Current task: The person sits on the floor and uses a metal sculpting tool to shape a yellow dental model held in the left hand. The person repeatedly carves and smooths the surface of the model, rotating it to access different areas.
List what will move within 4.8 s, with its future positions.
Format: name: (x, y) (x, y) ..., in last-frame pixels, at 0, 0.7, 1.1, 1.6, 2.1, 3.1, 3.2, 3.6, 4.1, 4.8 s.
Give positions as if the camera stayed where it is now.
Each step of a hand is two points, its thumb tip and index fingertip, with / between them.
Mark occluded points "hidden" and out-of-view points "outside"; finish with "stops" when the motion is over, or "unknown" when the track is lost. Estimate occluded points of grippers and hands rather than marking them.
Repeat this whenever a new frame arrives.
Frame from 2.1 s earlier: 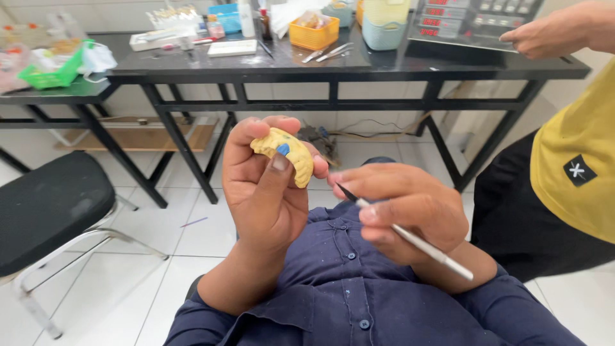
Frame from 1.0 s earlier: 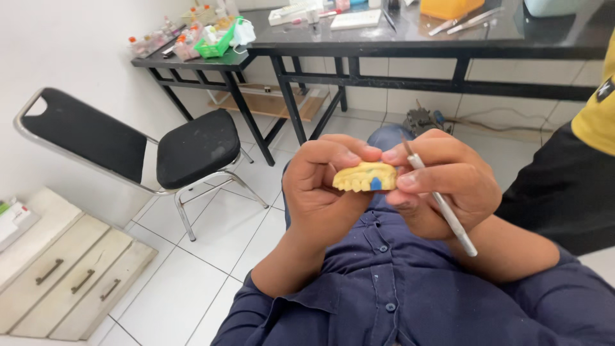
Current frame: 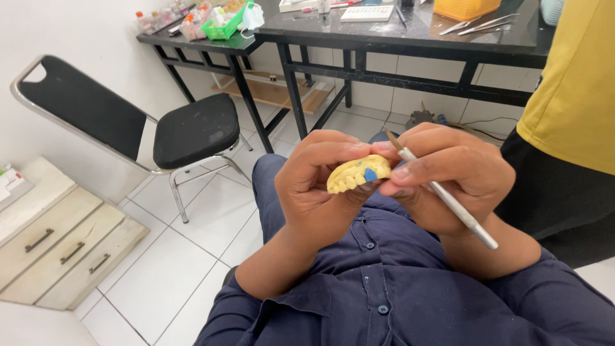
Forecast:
yellow dental model with blue tooth: (359, 173) (363, 170) (362, 171) (369, 193) (355, 193) (360, 185) (360, 187) (354, 188) stops
metal sculpting knife: (441, 191) (447, 193) (442, 190) (447, 208) (496, 205) (479, 238) (472, 242) (467, 245) (463, 244) (460, 243)
left hand: (373, 183)/(359, 154) (375, 183)/(361, 155) (367, 186)/(362, 151) (389, 218)/(375, 173) (373, 187)/(357, 161) (373, 183)/(349, 177) (373, 183)/(351, 176) (364, 172)/(366, 163) (364, 173)/(368, 171) (362, 171)/(367, 170)
right hand: (381, 196)/(401, 171) (382, 184)/(407, 168) (380, 182)/(405, 167) (385, 202)/(412, 185) (504, 243)/(483, 220) (454, 238)/(458, 203) (441, 241)/(447, 208) (423, 230)/(439, 207) (415, 236)/(434, 202) (408, 234)/(421, 206)

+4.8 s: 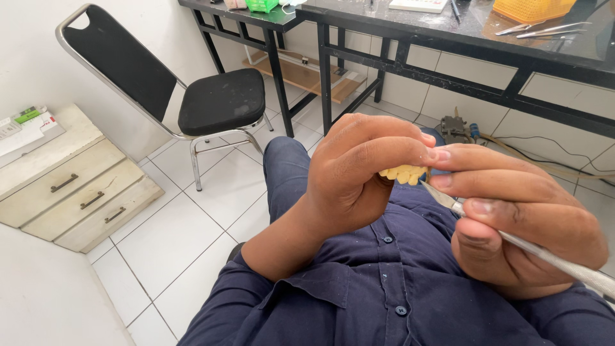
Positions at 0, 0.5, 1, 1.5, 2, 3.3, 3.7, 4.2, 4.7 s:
yellow dental model with blue tooth: (406, 173) (405, 172) (408, 167) (407, 162) (404, 150) (404, 153) (402, 145) (403, 151) (402, 157)
metal sculpting knife: (520, 242) (517, 240) (522, 218) (522, 208) (528, 196) (521, 182) (514, 181) (528, 165) (530, 184)
left hand: (414, 155)/(427, 152) (409, 154)/(426, 151) (397, 154)/(429, 145) (410, 152)/(429, 139) (413, 147)/(418, 130) (411, 152)/(422, 137) (391, 143)/(415, 126) (399, 151)/(407, 131) (407, 155)/(414, 142)
right hand: (460, 226)/(477, 198) (454, 220)/(470, 195) (462, 204)/(480, 185) (463, 196)/(480, 178) (489, 191)/(495, 168) (465, 180)/(473, 163) (454, 184)/(456, 171) (511, 171)/(486, 154) (506, 190)/(498, 163)

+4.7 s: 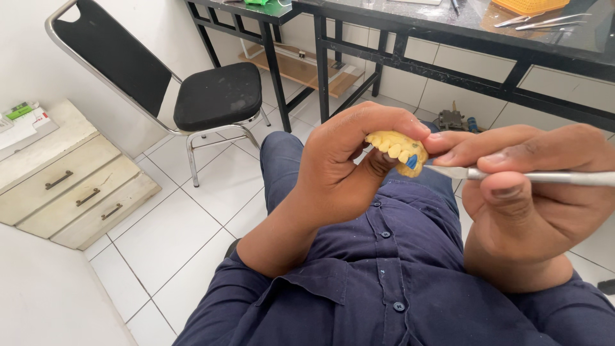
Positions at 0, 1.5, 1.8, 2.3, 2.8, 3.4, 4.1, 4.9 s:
yellow dental model with blue tooth: (400, 151) (399, 146) (400, 148) (399, 144) (399, 142) (393, 135) (402, 130) (413, 142)
metal sculpting knife: (531, 177) (525, 168) (526, 165) (522, 164) (525, 156) (538, 168) (582, 182) (516, 178)
left hand: (405, 148)/(412, 135) (407, 144)/(411, 130) (408, 146)/(415, 132) (407, 143)/(412, 127) (405, 139)/(414, 123) (394, 132)/(399, 116) (396, 127)/(398, 123) (410, 135)/(419, 124)
right hand: (506, 183)/(498, 156) (489, 177)/(483, 153) (486, 171)/(481, 148) (481, 168)/(480, 152) (482, 156)/(479, 147) (507, 176)/(494, 143) (529, 171)/(517, 131) (446, 148)/(472, 131)

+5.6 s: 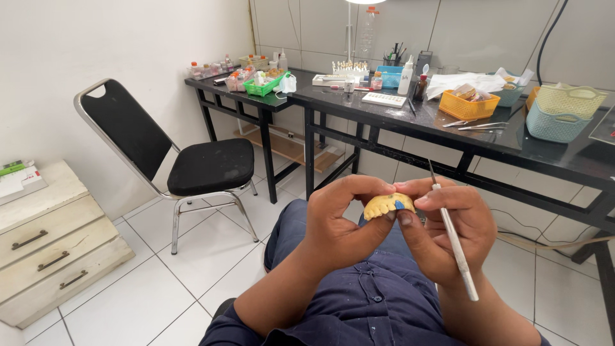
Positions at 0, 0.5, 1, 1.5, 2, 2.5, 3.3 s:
yellow dental model with blue tooth: (388, 205) (473, 210) (470, 204) (457, 208) (443, 207) (430, 213) (422, 208)
metal sculpting knife: (452, 232) (541, 248) (539, 242) (528, 245) (510, 244) (496, 247) (486, 240)
left hand: (394, 211)/(388, 187) (348, 339)/(393, 323) unknown
right hand: (404, 214)/(423, 198) (490, 210)/(522, 208) (489, 206)/(523, 208) (479, 211)/(515, 205) (461, 208)/(493, 204) (449, 212)/(480, 205) (438, 207)/(468, 203)

